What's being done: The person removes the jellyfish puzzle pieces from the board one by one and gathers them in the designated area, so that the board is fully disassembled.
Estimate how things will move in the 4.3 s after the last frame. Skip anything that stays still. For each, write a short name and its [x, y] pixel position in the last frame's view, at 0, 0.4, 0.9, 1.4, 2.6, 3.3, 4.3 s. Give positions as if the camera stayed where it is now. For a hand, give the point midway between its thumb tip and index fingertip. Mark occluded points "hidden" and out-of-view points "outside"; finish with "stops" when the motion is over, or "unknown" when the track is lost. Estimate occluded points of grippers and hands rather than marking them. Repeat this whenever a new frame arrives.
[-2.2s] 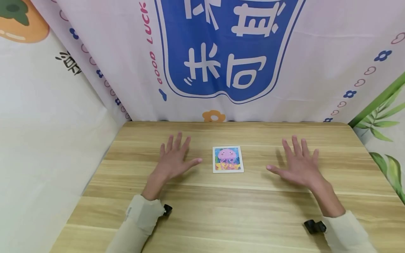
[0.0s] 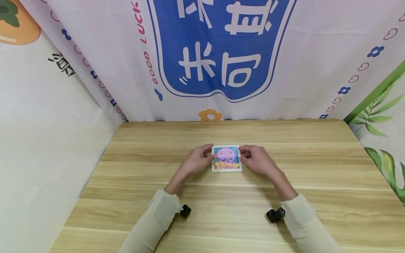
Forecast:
left hand: [209, 150] [212, 150] [212, 151] [212, 155] [214, 167] [212, 164] unknown
right hand: [233, 153] [235, 156] [236, 156] [232, 152] [214, 150] stops

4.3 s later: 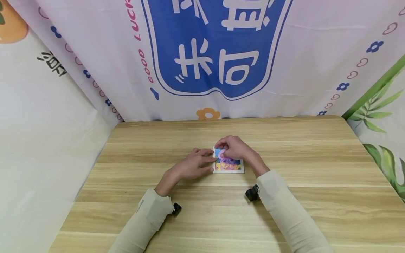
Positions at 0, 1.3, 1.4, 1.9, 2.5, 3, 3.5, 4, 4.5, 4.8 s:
blue corner puzzle piece with pink patch: [220, 152] [218, 150] [218, 150] [225, 148] [236, 149] [244, 150] [247, 150] stops
right hand: [213, 152] [213, 146] [213, 146] [219, 144] [230, 145] [238, 146] [242, 146] [241, 146] stops

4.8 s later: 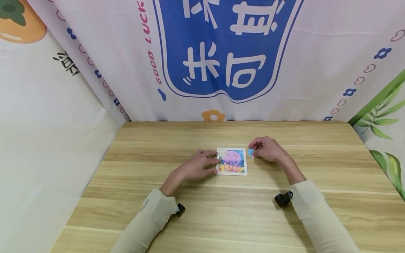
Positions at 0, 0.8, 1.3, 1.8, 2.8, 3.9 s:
left hand: [214, 165] [219, 164] [222, 165] stops
right hand: [245, 151] [228, 152] [227, 153] [226, 153] [226, 154] [228, 149]

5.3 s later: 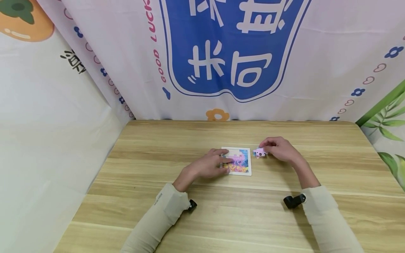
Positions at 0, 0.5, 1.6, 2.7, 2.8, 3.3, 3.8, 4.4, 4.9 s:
pink jellyfish face puzzle piece: [260, 152] [266, 152] [268, 153] [268, 154] [267, 154] hidden hidden hidden hidden
right hand: [256, 148] [262, 149] [264, 151] [262, 150] [260, 150] [246, 150] [238, 152] stops

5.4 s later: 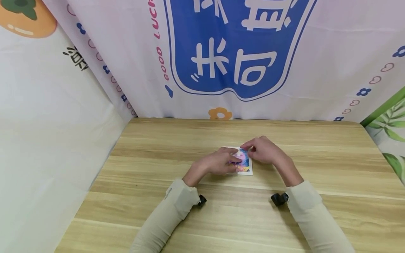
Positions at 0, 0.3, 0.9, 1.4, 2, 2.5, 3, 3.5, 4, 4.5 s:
blue corner puzzle piece with pink tab: [244, 153] [244, 153] [244, 152] [244, 152] [244, 152] [246, 151] [252, 151] [261, 152] [272, 152] [282, 154]
right hand: [239, 151] [238, 151] [238, 153] [240, 151] [240, 150] [241, 148] [246, 148] [256, 148] [265, 148] [276, 150]

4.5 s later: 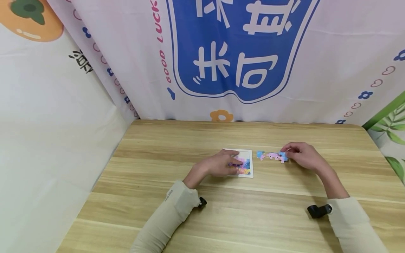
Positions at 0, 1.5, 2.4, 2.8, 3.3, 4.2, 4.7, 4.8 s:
right hand: [277, 152] [279, 155] [274, 153] [259, 154] [241, 155] [225, 160] stops

